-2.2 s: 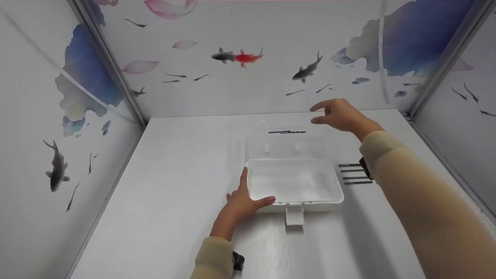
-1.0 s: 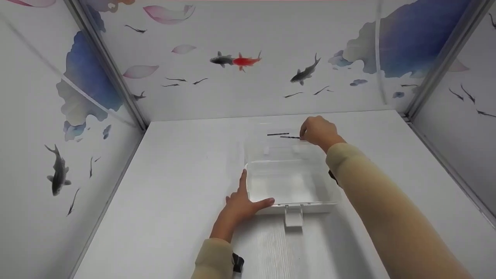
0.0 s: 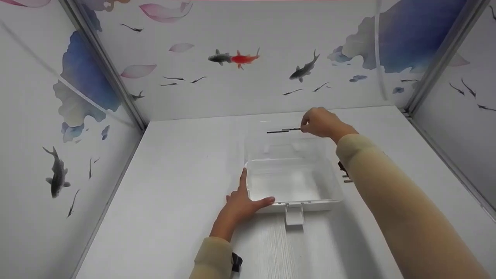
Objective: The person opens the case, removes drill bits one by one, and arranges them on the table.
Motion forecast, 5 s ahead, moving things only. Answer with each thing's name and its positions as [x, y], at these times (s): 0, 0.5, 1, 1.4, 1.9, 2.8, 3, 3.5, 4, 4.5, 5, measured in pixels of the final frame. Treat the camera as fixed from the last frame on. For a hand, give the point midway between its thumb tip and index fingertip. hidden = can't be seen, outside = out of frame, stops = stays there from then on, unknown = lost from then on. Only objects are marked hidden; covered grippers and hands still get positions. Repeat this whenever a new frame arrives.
thin dark twist drill bit: [294, 129] [300, 120] [310, 122] [321, 131] [333, 146] [349, 166] [353, 173] [360, 180] [361, 185] stops
right hand: [305, 131] [312, 123] [323, 124] [336, 134] [348, 149] [363, 169] [366, 175] [371, 183] [371, 186] stops

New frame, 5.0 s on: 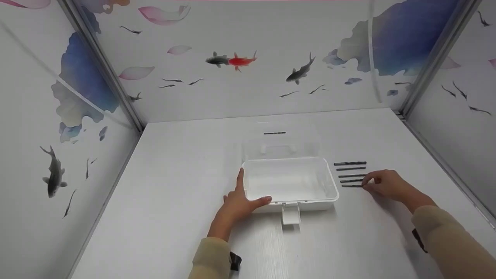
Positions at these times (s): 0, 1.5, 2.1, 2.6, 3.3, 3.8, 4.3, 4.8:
right hand: [365, 187] [366, 177] [366, 152] [349, 130] [300, 117] [285, 128] stops

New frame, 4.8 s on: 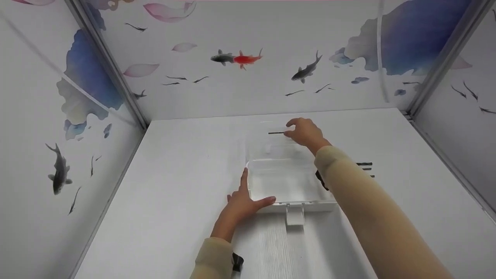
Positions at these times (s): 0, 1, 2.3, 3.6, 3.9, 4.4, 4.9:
short dark drill bit: [279, 133] [282, 135] [300, 124] [332, 151] [338, 159] [338, 167] [342, 173]
right hand: [289, 132] [290, 138] [310, 127] [343, 152] [349, 161] [349, 169] [353, 175]

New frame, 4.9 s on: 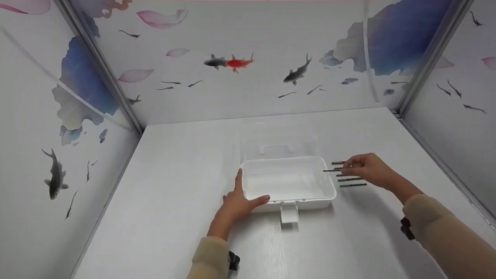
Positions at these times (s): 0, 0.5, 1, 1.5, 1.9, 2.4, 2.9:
short dark drill bit: [334, 170] [344, 176] [353, 186] [352, 189] stops
right hand: [345, 172] [353, 177] [361, 185] [361, 189] stops

